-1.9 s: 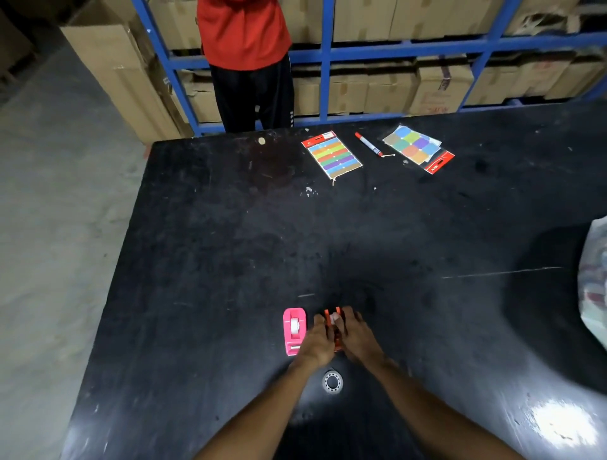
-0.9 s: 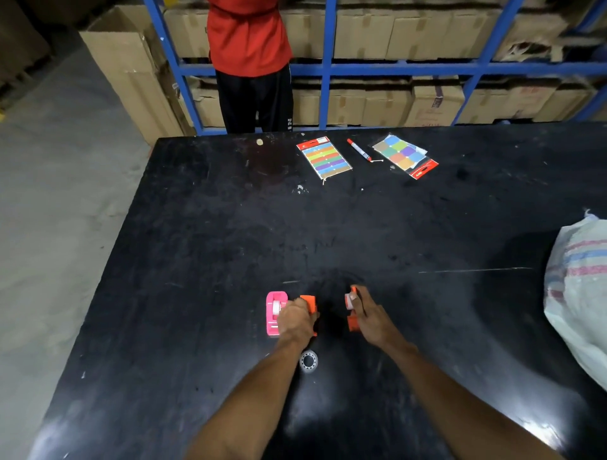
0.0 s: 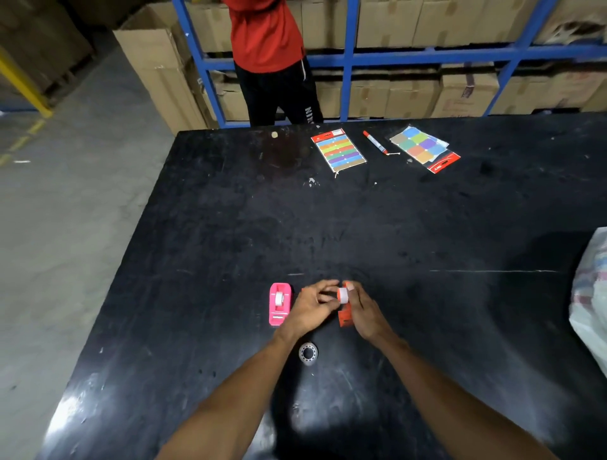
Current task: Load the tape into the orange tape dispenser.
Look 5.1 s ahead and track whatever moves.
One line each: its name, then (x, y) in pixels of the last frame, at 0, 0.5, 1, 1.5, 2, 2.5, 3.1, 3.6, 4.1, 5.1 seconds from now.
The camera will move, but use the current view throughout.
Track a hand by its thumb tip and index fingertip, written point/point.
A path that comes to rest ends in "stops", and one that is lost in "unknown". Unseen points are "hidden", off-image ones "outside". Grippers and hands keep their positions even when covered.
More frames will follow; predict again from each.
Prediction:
orange tape dispenser body: (346, 307) (369, 306) (369, 314) (352, 323) (342, 330) (347, 321) (346, 318) (345, 307) (349, 310) (340, 301)
orange dispenser side cover: (307, 302) (309, 304) (309, 304) (309, 304) (309, 304) (309, 304) (309, 304) (309, 304) (308, 293) (325, 302)
small clear tape roll: (342, 295) (345, 320) (354, 347) stops
small clear tape roll: (307, 352) (307, 352) (307, 352) (308, 354) (316, 317) (334, 311) (334, 306) (342, 296) (345, 300) (337, 291)
left hand: (336, 303)/(340, 284) (348, 325)/(348, 314) (350, 352)/(351, 330) (309, 365)/(317, 336) (330, 328)/(316, 314) (332, 324)/(329, 307) (331, 321)/(328, 305) (324, 311)/(328, 291) (309, 311)/(315, 288) (334, 298)/(327, 280)
right hand: (351, 287)/(341, 287) (375, 290)/(368, 287) (374, 297)/(368, 294) (355, 307)/(350, 304) (341, 315)/(333, 310) (347, 307)/(340, 301) (343, 302)/(334, 300) (349, 291)/(341, 289) (353, 293)/(344, 290) (344, 286)/(336, 278)

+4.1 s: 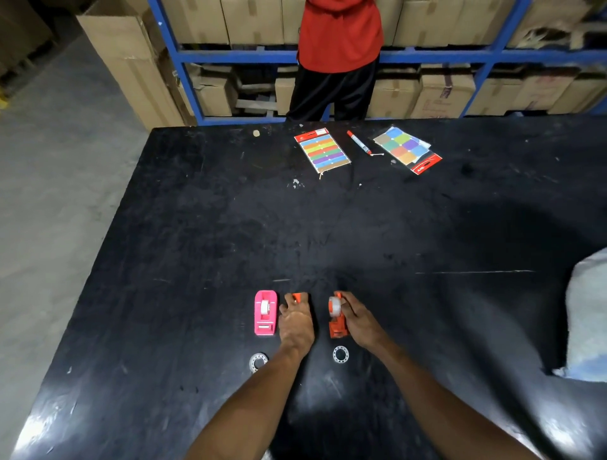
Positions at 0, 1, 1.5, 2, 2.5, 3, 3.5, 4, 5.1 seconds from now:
orange tape dispenser body: (338, 317) (329, 305) (319, 300) (317, 297) (308, 296) (302, 295) (299, 284) (304, 284) (309, 311)
orange dispenser side cover: (297, 303) (316, 313) (308, 311) (305, 308) (295, 309) (287, 308) (285, 297) (291, 294) (299, 309)
small clear tape roll: (334, 306) (326, 298) (316, 293) (313, 290) (305, 288) (297, 289) (295, 281) (300, 280) (307, 303)
left hand: (297, 318)/(302, 294) (323, 307)/(316, 287) (311, 304)/(307, 285) (309, 300)/(307, 283) (300, 298)/(301, 283) (293, 295)/(294, 282) (289, 290)/(290, 276) (295, 289)/(295, 273) (299, 311)/(301, 305)
right hand: (341, 300)/(333, 296) (333, 293)/(324, 285) (321, 288)/(312, 282) (322, 283)/(313, 272) (302, 294)/(301, 281) (301, 282)/(300, 289) (299, 319)/(300, 321) (311, 316)/(315, 324) (312, 312)/(310, 311)

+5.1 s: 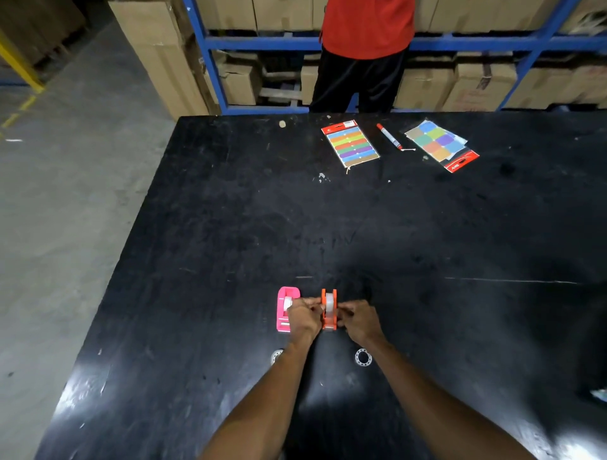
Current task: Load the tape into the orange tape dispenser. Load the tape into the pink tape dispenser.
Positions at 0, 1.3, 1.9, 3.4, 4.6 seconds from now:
orange tape dispenser body: (330, 310) (339, 301) stops
small clear tape roll: (278, 358) (278, 358) (278, 358) (279, 359) (284, 315)
small clear tape roll: (287, 304) (287, 302) (290, 302) hidden (311, 361)
clear plastic tape spindle: hidden hidden hidden (255, 322) (274, 318)
left hand: (322, 311)/(324, 305) (281, 336)/(279, 287) (280, 331)/(280, 285) (251, 324)/(253, 315) (276, 320)/(279, 312)
right hand: (335, 313)/(333, 312) (288, 306)/(284, 293) (290, 309)/(288, 295) (269, 362)/(279, 345) (276, 329)/(276, 307)

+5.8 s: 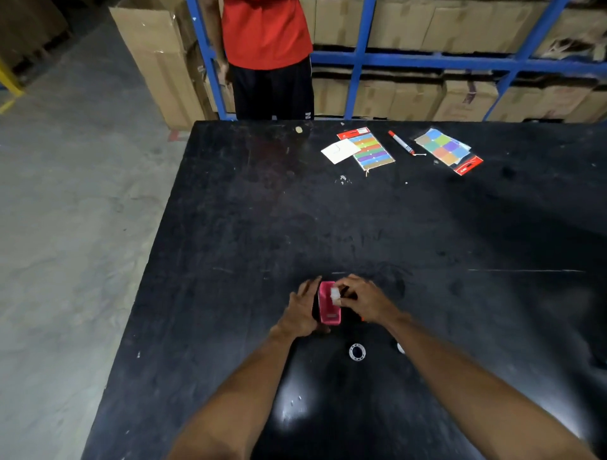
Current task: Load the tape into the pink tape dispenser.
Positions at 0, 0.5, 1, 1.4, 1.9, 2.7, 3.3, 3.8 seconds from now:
right hand: (337, 305)/(336, 290) (330, 299)/(328, 288) (333, 302)/(333, 291) (335, 296)/(334, 291) (334, 292)/(334, 294) (338, 322)/(335, 315) (342, 334)/(338, 328) (366, 348)/(361, 342)

